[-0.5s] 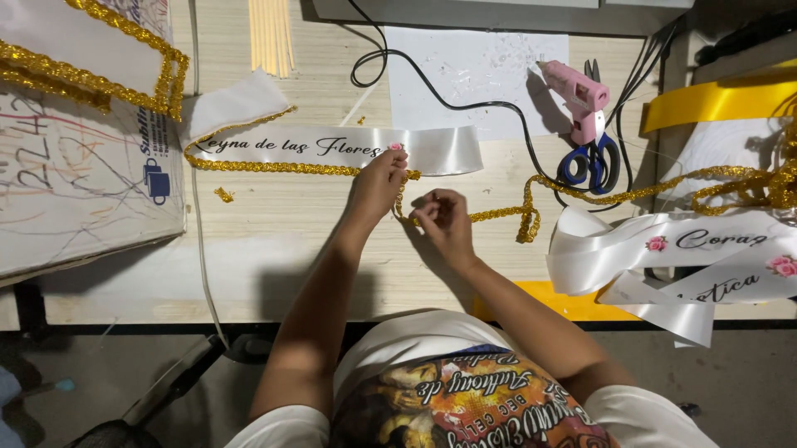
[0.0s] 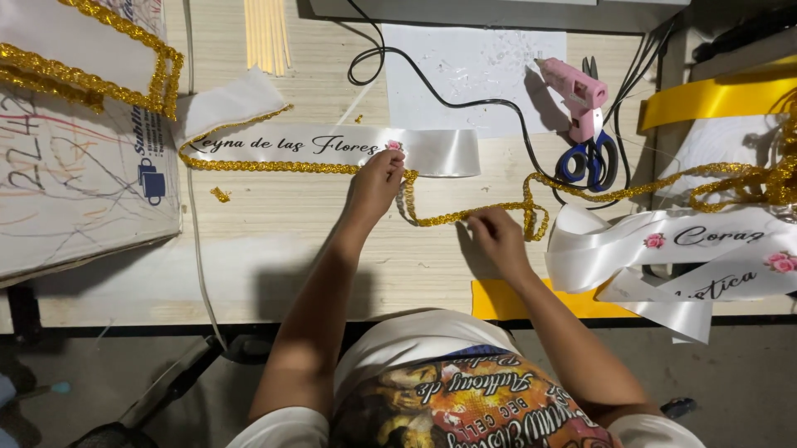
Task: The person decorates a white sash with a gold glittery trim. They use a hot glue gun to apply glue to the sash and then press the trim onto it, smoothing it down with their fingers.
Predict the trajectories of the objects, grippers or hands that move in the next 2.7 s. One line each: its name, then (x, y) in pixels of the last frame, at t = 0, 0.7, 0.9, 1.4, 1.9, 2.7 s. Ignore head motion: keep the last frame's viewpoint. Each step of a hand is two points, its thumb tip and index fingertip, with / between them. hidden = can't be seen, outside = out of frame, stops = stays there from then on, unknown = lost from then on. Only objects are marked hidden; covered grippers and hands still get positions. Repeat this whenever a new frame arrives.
right hand: (473, 222)/(471, 219) (535, 175)/(534, 178) (498, 186)/(494, 169) (438, 195)/(454, 170) (514, 187)/(507, 193) (532, 191)/(536, 163)

